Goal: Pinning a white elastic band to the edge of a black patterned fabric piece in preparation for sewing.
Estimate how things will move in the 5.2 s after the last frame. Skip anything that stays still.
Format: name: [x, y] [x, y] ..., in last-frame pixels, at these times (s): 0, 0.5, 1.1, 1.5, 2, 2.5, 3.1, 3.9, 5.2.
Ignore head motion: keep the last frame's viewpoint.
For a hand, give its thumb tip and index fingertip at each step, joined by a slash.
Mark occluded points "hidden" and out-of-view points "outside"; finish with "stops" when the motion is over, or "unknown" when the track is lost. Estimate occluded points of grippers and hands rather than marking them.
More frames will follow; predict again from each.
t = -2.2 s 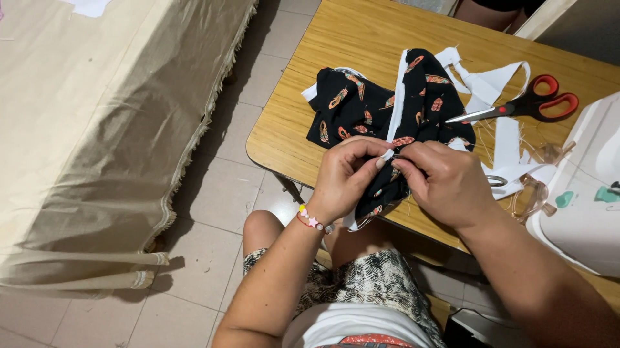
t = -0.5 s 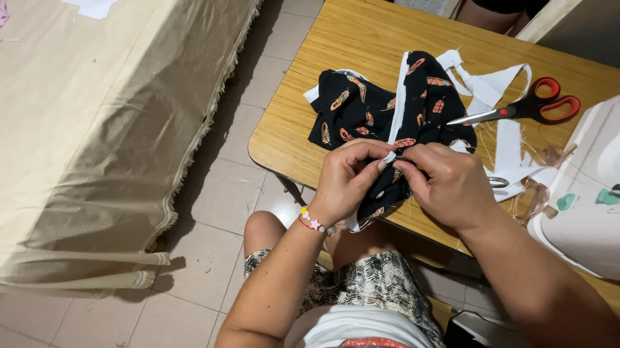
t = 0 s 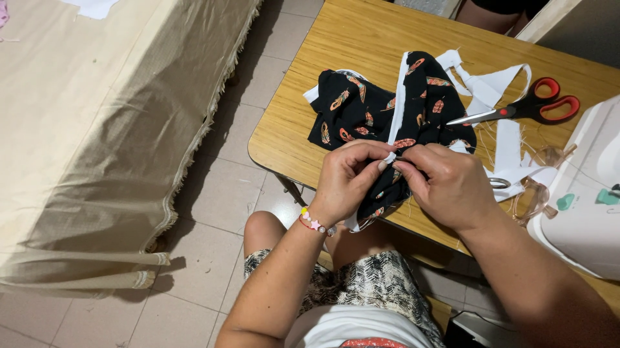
left hand: [387, 161]/[393, 158] [388, 161]/[393, 158] [391, 164]/[396, 159] [392, 164]/[396, 158] [392, 165]/[396, 159] [391, 164]/[395, 160] [399, 170]/[400, 170] [388, 161]/[394, 159] [393, 163]/[396, 161]

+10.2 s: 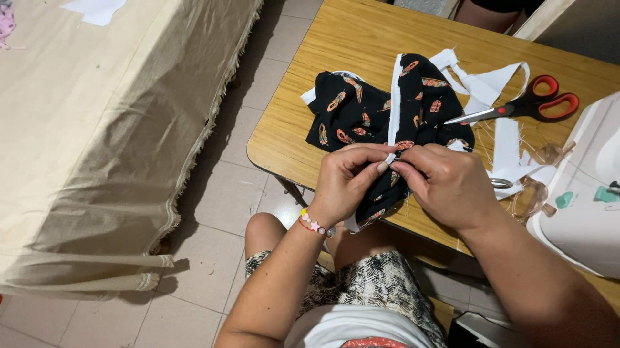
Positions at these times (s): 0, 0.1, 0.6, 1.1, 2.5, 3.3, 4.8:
small silver metal scissors: [500, 183] [500, 183] [499, 186] [490, 182] [489, 186] [409, 159] [410, 159]

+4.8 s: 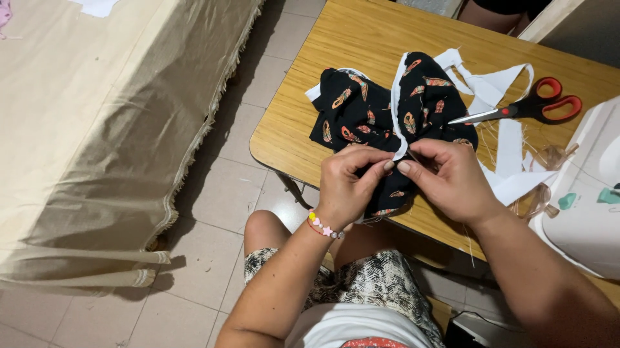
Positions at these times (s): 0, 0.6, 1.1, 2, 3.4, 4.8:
small silver metal scissors: [415, 158] [415, 159] [433, 145] hidden [423, 154] [495, 187]
right hand: [399, 161]/[396, 164] [403, 167]/[399, 170] [411, 149]/[409, 152] [400, 162]/[405, 161] [401, 161]/[406, 149] [406, 153]/[404, 151]

